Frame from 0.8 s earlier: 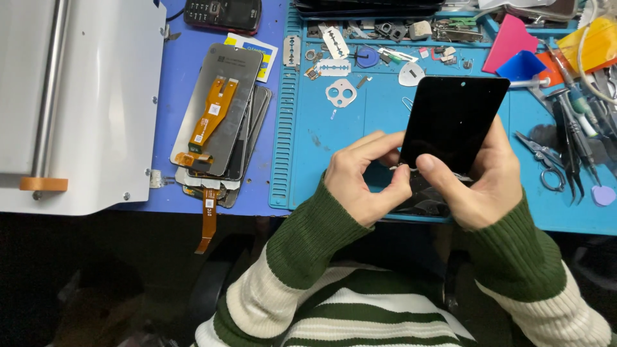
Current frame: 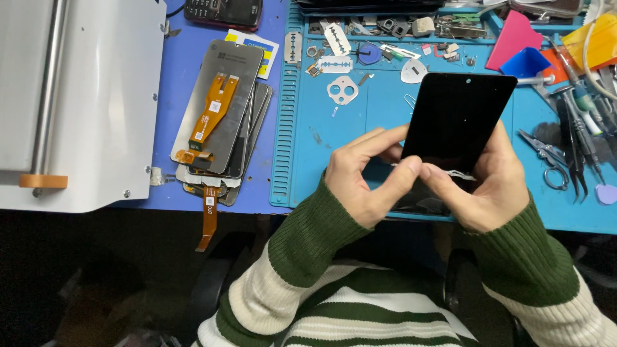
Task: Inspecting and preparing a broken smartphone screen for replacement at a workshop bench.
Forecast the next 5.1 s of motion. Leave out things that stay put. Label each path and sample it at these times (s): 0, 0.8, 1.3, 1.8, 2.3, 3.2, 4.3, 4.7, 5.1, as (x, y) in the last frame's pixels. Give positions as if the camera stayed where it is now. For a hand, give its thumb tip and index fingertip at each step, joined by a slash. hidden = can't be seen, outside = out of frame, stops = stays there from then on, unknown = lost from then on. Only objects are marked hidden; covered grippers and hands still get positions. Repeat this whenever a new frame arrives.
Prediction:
left hand: (409, 160)/(419, 127) (396, 158)/(416, 136) (402, 171)/(418, 138) (402, 170)/(419, 135) (410, 168)/(420, 138) (425, 167)/(421, 162) (429, 166)/(422, 163) (428, 167)/(418, 169) (428, 168)/(416, 168)
right hand: (424, 166)/(451, 107) (412, 167)/(450, 115) (419, 165)/(450, 109) (425, 163)/(446, 117) (427, 180)/(445, 122) (442, 170)/(452, 157) (438, 180)/(454, 155) (444, 170)/(457, 156) (453, 166)/(466, 160)

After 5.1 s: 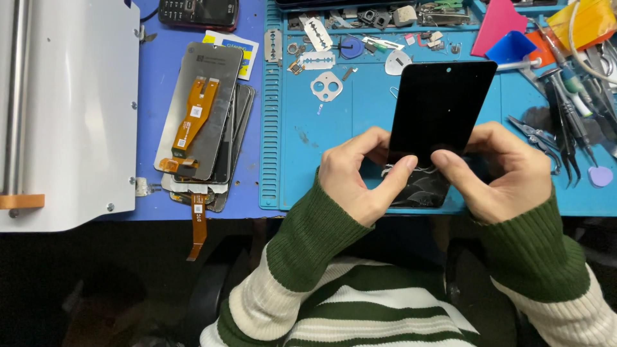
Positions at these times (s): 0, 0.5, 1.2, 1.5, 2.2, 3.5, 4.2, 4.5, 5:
right hand: (439, 156)/(451, 148) (441, 156)/(453, 146) (446, 170)/(452, 149) (452, 153)/(461, 151) (450, 170)/(455, 152) (457, 154)/(460, 157) (444, 174)/(452, 156) (442, 162)/(450, 149) (436, 167)/(446, 154)

